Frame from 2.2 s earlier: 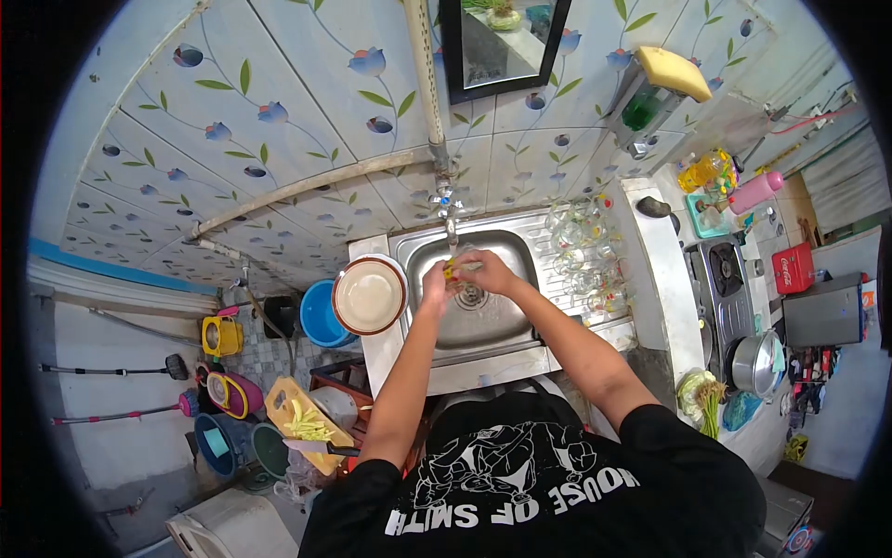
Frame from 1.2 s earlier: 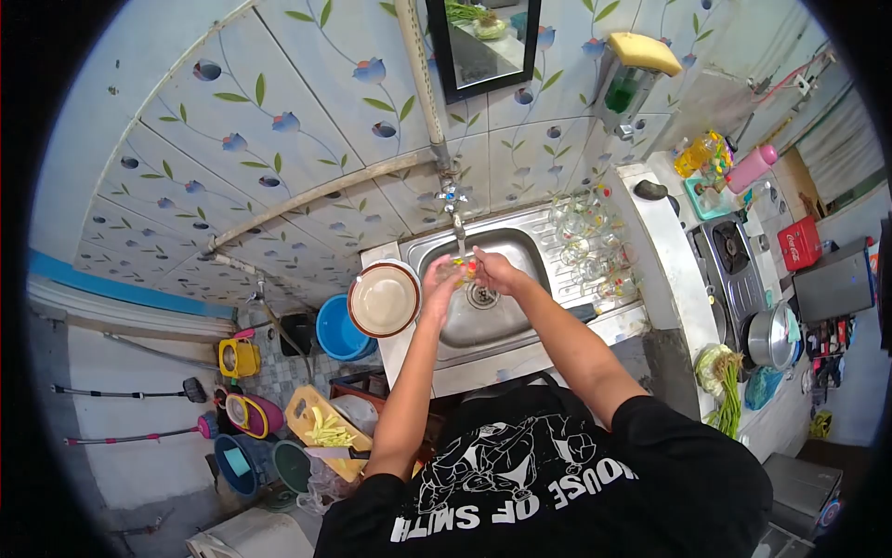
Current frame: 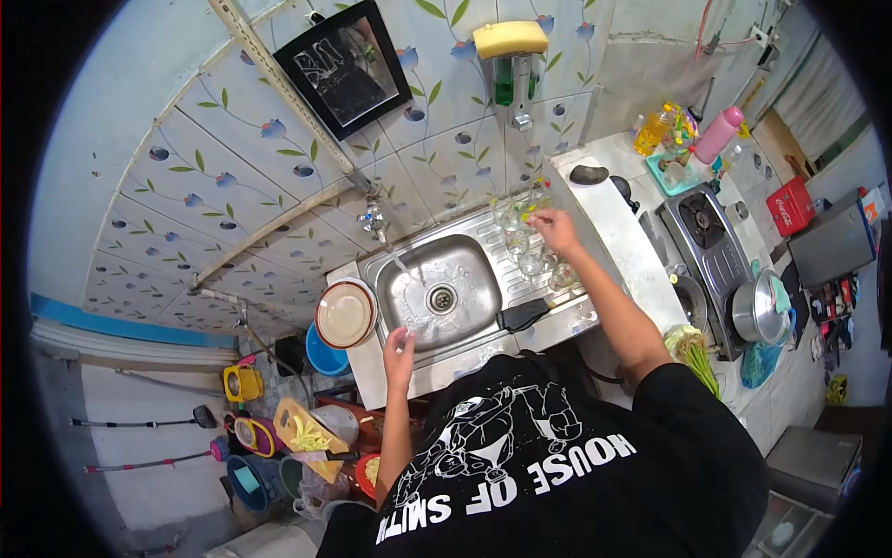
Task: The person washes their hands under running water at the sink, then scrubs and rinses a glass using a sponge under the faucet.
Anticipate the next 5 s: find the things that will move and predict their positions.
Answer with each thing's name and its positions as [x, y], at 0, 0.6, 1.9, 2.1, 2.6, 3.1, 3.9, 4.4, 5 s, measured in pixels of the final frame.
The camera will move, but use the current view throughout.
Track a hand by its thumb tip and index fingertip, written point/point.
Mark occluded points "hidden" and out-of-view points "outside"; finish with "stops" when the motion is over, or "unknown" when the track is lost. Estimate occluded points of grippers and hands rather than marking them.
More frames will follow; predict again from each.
clear drinking glass with fruit print: [520, 213] [539, 232] hidden hidden hidden hidden hidden hidden hidden
clear drinking glass with fruit print: hidden hidden [557, 246] [557, 244] [529, 229] [403, 259] [406, 267] [397, 273] [396, 265]
left hand: [412, 335]/[405, 330] [430, 336]/[427, 331] [426, 355]/[423, 352] [425, 360]/[421, 355] [410, 350]/[416, 348] [378, 248]/[382, 245] [383, 255]/[395, 264] [377, 263]/[393, 270] [381, 259]/[386, 266]
right hand: [530, 222]/[529, 221] [536, 238]/[540, 238] [553, 232]/[553, 227] [555, 229]/[555, 231] [531, 218]/[527, 215] [410, 247]/[404, 253] [404, 254]/[404, 263] [391, 266]/[391, 273] [390, 260]/[392, 267]

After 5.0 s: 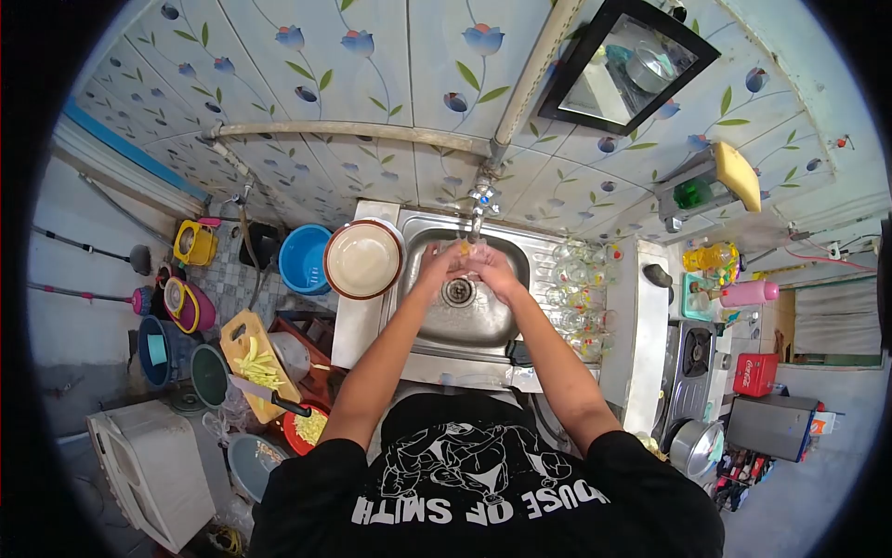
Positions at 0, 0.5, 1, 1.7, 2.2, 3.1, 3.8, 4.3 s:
clear drinking glass with fruit print: [466, 255] [478, 258] [481, 256] [457, 263] [455, 256] [464, 255] [461, 258] [446, 259]
left hand: [457, 242]/[449, 245] [466, 243]/[467, 240] [457, 237]/[466, 238] [445, 246]/[456, 266] [438, 241]/[453, 256] [450, 253]/[454, 257] [446, 255]/[450, 260] [426, 245]/[437, 250]
right hand: [468, 251]/[463, 257] [485, 247]/[478, 249] [486, 252]/[479, 255] [456, 262]/[454, 262] [460, 255]/[455, 254] [463, 270]/[462, 271] [455, 269]/[457, 270] [448, 259]/[450, 260]

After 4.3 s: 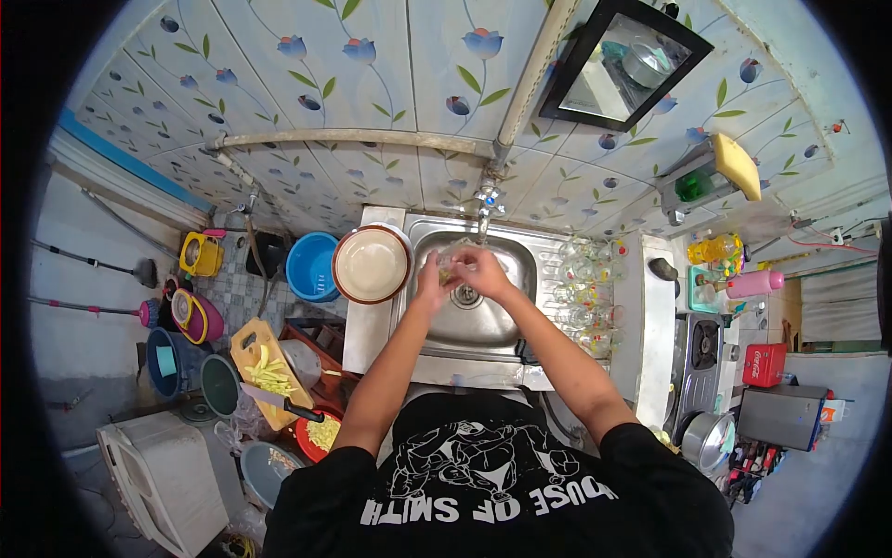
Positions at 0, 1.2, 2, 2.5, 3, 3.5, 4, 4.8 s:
left hand: [433, 248]/[445, 253] [451, 253]/[463, 262] [452, 256]/[472, 279] [453, 252]/[469, 270] [446, 257]/[466, 270] [449, 255]/[467, 274] [452, 249]/[467, 260] [441, 254]/[461, 265]

